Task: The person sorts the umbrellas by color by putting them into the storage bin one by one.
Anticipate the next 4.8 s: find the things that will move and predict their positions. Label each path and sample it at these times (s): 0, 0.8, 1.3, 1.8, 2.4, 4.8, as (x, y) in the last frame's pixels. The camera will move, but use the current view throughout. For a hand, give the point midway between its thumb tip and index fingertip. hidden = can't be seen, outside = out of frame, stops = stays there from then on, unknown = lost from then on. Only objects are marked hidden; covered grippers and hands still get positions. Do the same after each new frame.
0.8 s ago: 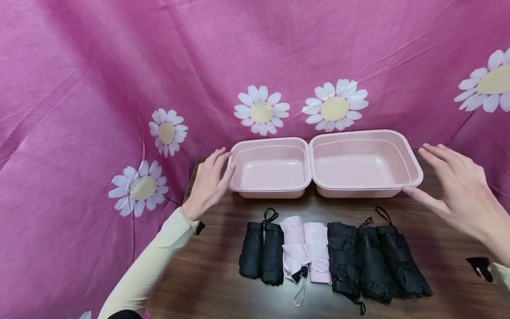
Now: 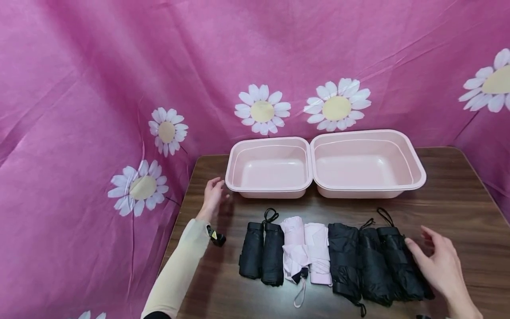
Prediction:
black folded umbrella: (403, 263) (398, 259) (400, 259) (405, 256) (409, 250) (452, 201)
right hand: (426, 235) (412, 260) (414, 262) (421, 260) (429, 254) (470, 210)

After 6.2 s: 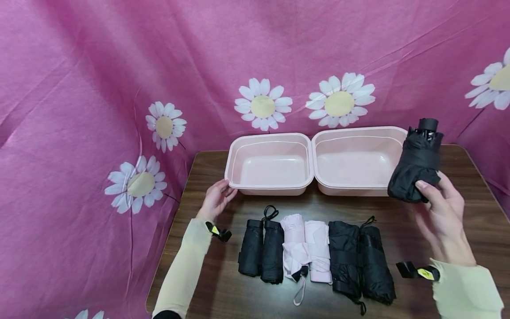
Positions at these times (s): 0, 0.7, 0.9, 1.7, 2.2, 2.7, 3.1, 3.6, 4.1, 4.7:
black folded umbrella: (417, 164) (386, 157) (375, 156) (356, 154) (347, 157) (335, 163) (332, 168) stops
right hand: (430, 176) (400, 165) (390, 162) (371, 156) (362, 156) (359, 157) (370, 162) (386, 163) (409, 179) (395, 220)

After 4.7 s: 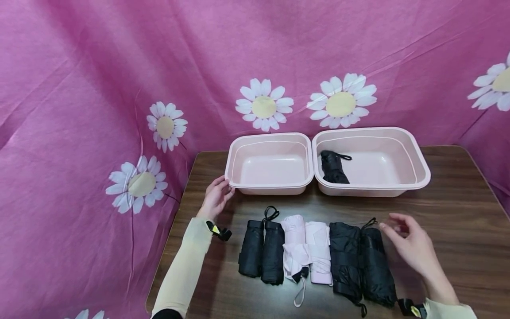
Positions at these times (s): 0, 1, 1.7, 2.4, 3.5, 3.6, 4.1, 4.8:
black folded umbrella: (376, 265) (373, 263) (374, 262) (376, 260) (387, 247) (388, 245) (392, 240) (392, 233)
right hand: (396, 222) (382, 263) (382, 262) (386, 258) (401, 248) (402, 247) (406, 241) (403, 235)

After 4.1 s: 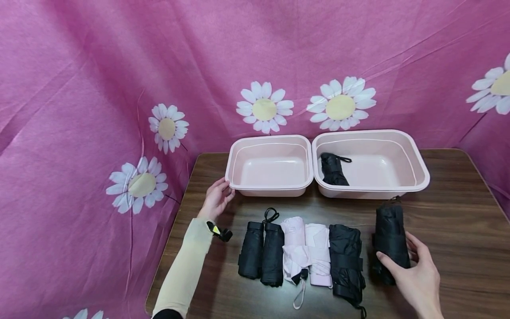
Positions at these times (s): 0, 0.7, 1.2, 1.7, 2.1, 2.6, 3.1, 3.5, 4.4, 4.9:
black folded umbrella: (391, 242) (391, 234) (392, 227) (394, 215) (398, 203) (405, 188) (407, 177) (406, 168) (392, 153) (384, 154)
right hand: (406, 243) (403, 237) (404, 229) (408, 217) (412, 206) (419, 193) (419, 181) (417, 172) (406, 155) (399, 152)

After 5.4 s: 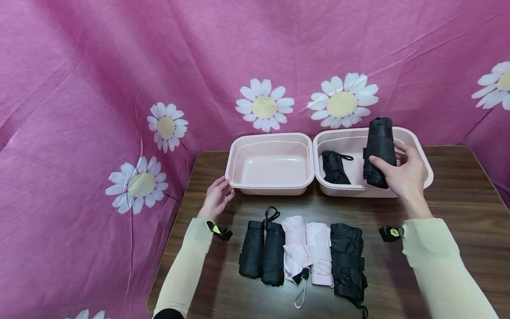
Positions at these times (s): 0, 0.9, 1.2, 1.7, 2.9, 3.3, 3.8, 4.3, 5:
black folded umbrella: (380, 152) (377, 152) (362, 170) stops
right hand: (393, 148) (391, 149) (399, 152) (403, 154) (371, 218) (360, 244) (357, 253) stops

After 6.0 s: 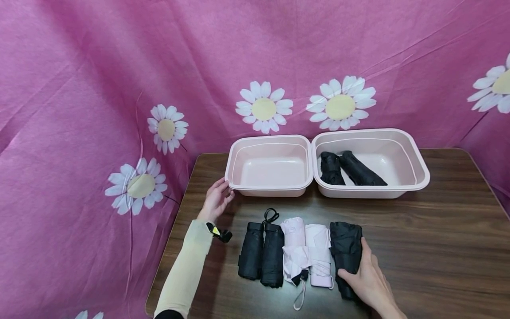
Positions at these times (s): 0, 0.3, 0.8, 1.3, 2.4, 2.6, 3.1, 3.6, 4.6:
black folded umbrella: (347, 259) (347, 256) (350, 248) (362, 233) (396, 195) (403, 187) (411, 167) (409, 152) (394, 145)
right hand: (359, 255) (360, 252) (364, 245) (376, 233) (412, 198) (419, 189) (428, 171) (431, 156) (416, 152)

